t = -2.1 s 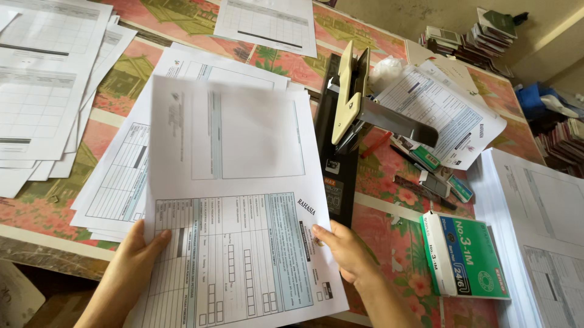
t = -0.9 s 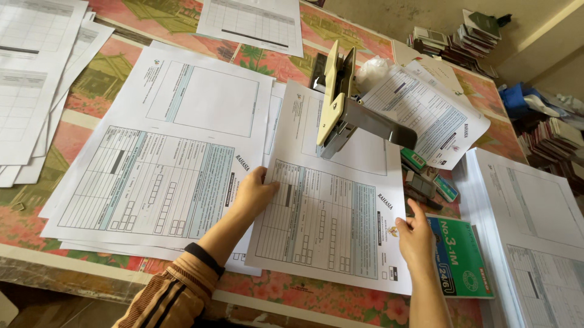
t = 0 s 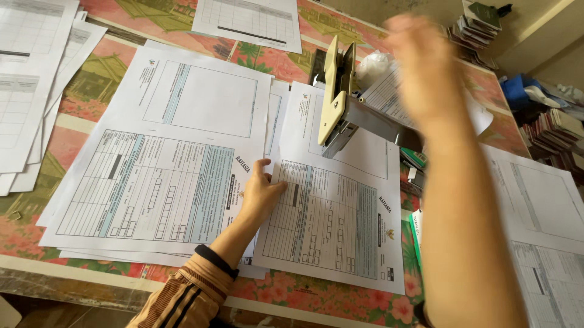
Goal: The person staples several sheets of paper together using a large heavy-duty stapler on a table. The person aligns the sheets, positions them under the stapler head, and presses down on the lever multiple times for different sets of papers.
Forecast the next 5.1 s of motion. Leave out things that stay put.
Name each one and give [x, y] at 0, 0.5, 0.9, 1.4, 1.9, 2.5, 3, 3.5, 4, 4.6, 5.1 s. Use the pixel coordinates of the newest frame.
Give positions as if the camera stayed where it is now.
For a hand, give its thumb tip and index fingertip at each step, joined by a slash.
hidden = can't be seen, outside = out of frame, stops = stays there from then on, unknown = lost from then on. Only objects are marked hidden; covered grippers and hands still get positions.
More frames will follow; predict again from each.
set of printed forms: [334, 184] [311, 187] [334, 180] [333, 170] [330, 175] [330, 213] [325, 211] [326, 212] [331, 209] [336, 215] [335, 216]
heavy-duty lever stapler: [338, 115] [337, 111] [336, 115] [335, 113] [336, 114] [330, 153] stops
left hand: [286, 192]/[271, 169] [289, 189]/[282, 177] [287, 189]/[277, 167] [280, 189]/[295, 169] [302, 196]/[299, 186] [291, 244]/[294, 229] [291, 238]/[294, 228] [291, 237]/[293, 227] [289, 238]/[291, 231] stops
right hand: [402, 27]/[392, 27] [311, 162]/[329, 133] [362, 102]/[352, 91] [325, 196]/[328, 177] [327, 132]/[361, 102] [388, 158]/[366, 142] [337, 113]/[339, 92] [340, 97]/[341, 79] [333, 144]/[330, 137] [413, 140]/[410, 137] [419, 178]/[419, 171]

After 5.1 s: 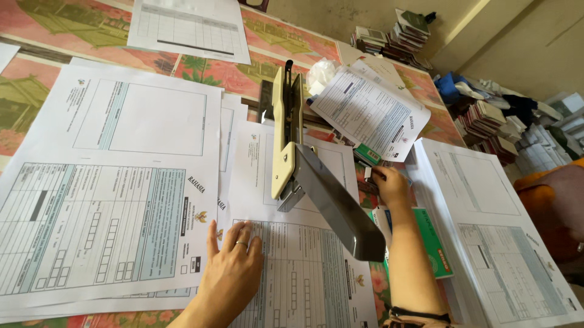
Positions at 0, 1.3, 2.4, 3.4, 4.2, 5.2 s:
set of printed forms: [297, 228] [299, 227] [291, 227] [292, 226] [291, 223] [275, 219]
strip of staples: hidden [374, 173] [310, 136] hidden hidden hidden
left hand: [252, 262]/[255, 245] [247, 265]/[254, 249] [253, 266]/[256, 251] [252, 263]/[254, 250] [254, 258]/[256, 249] [249, 238]/[255, 257]
right hand: [374, 178]/[374, 171] [379, 179]/[381, 174] [321, 137]/[318, 130] [300, 153]/[291, 146] [301, 129]/[294, 124] [294, 94]/[287, 89]

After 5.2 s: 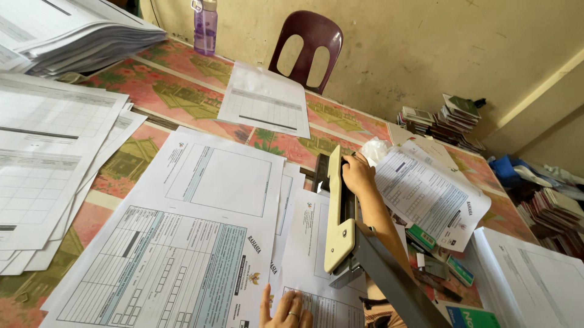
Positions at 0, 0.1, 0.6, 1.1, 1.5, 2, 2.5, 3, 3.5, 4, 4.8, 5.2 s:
set of printed forms: [327, 293] [329, 297] [335, 296] [328, 305] [330, 306] [335, 304] [293, 298] [291, 296] [294, 291] [283, 291] [181, 247] [197, 250]
heavy-duty lever stapler: [343, 239] [344, 241] [340, 236] [353, 249] [349, 249] [343, 242] stops
left hand: [299, 310]/outside [301, 310]/[303, 327] outside/[304, 316] outside/[306, 315] outside/[305, 309] outside/[277, 317] [226, 324]/[224, 322] [224, 320]/[222, 315] [223, 317]/[221, 315] [224, 316]/[221, 314] [97, 271]/[103, 251] outside
right hand: [350, 170]/[343, 165] [345, 171]/[344, 175] [369, 190]/[366, 179] [335, 313]/[324, 280] [347, 327]/[320, 323] outside outside outside [490, 293]/[465, 284] outside/[305, 319] outside outside

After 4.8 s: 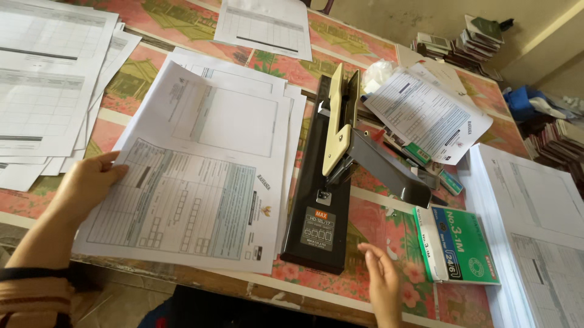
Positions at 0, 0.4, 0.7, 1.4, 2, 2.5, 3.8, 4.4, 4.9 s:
set of printed forms: [196, 166] [210, 162] [208, 143] [220, 125] stops
set of printed forms: [543, 235] [543, 235] [543, 235] [543, 235] [570, 240] [569, 240] [562, 241] [561, 234] [565, 234]
left hand: [126, 174]/[127, 160] [234, 287]/[251, 235] [225, 241]/[238, 210] [223, 220]/[219, 188] [221, 215]/[211, 186] [219, 210]/[210, 191] stops
right hand: [371, 259]/[361, 252] [356, 261]/[352, 253] [355, 262]/[352, 254] [509, 289]/[534, 283] [553, 297]/[553, 297] [531, 294]/[539, 295] [539, 286]/[544, 304] [528, 274]/[533, 276] [520, 277]/[527, 278]

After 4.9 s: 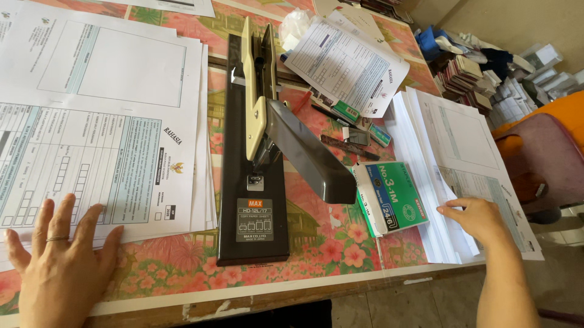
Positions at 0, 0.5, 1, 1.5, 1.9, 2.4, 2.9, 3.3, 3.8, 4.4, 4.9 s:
set of printed forms: [473, 171] [474, 173] [478, 170] [472, 175] [464, 171] [432, 189] [337, 228] [332, 217] [332, 181] [338, 147] [321, 140]
left hand: [118, 235]/[97, 214] [118, 234]/[98, 212] [120, 238]/[99, 212] [119, 236]/[98, 212] [118, 237]/[96, 215] [285, 263]/[283, 230] [292, 201]/[291, 195] [289, 182]/[286, 180] [291, 145]/[289, 142] [205, 157]/[199, 163] [180, 185]/[161, 157]
right hand: [441, 213]/[445, 211] [460, 210]/[460, 213] [454, 213]/[452, 209] [450, 211]/[454, 216] [446, 202]/[448, 208] [387, 239]/[397, 220] [252, 306]/[252, 309] [238, 262]/[237, 257] [260, 208]/[256, 203] [435, 183]/[450, 156] [407, 193]/[444, 156]

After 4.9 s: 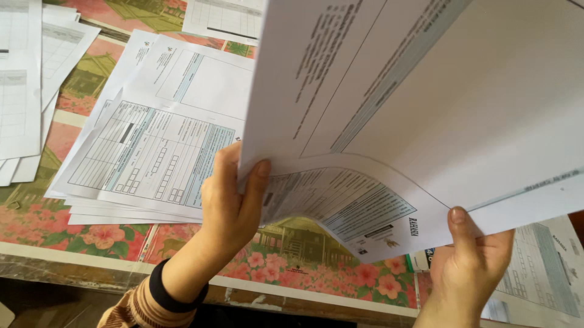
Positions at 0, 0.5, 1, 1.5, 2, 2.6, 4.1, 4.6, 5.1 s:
set of printed forms: [374, 159] [354, 156] [216, 203] [309, 176] [337, 165] [331, 162] [278, 159] [241, 150] [185, 131]
heavy-duty lever stapler: [320, 143] [320, 143] [320, 143] [320, 143] [320, 143] [320, 143] [322, 99] stops
left hand: [260, 174]/[249, 151] [253, 190]/[250, 187] [139, 242]/[150, 237] [257, 179]/[259, 178] [286, 160]/[283, 162] [291, 162]/[282, 160] [241, 154]/[230, 148] [190, 145]/[189, 144] [136, 121]/[119, 98]
right hand: [451, 218]/[493, 190] [405, 233]/[412, 218] [300, 234]/[297, 223] [367, 207]/[365, 198] [385, 192]/[387, 188] [402, 5]/[383, 16] [299, 146]/[314, 126] [385, 54]/[372, 56] [472, 245]/[494, 239]

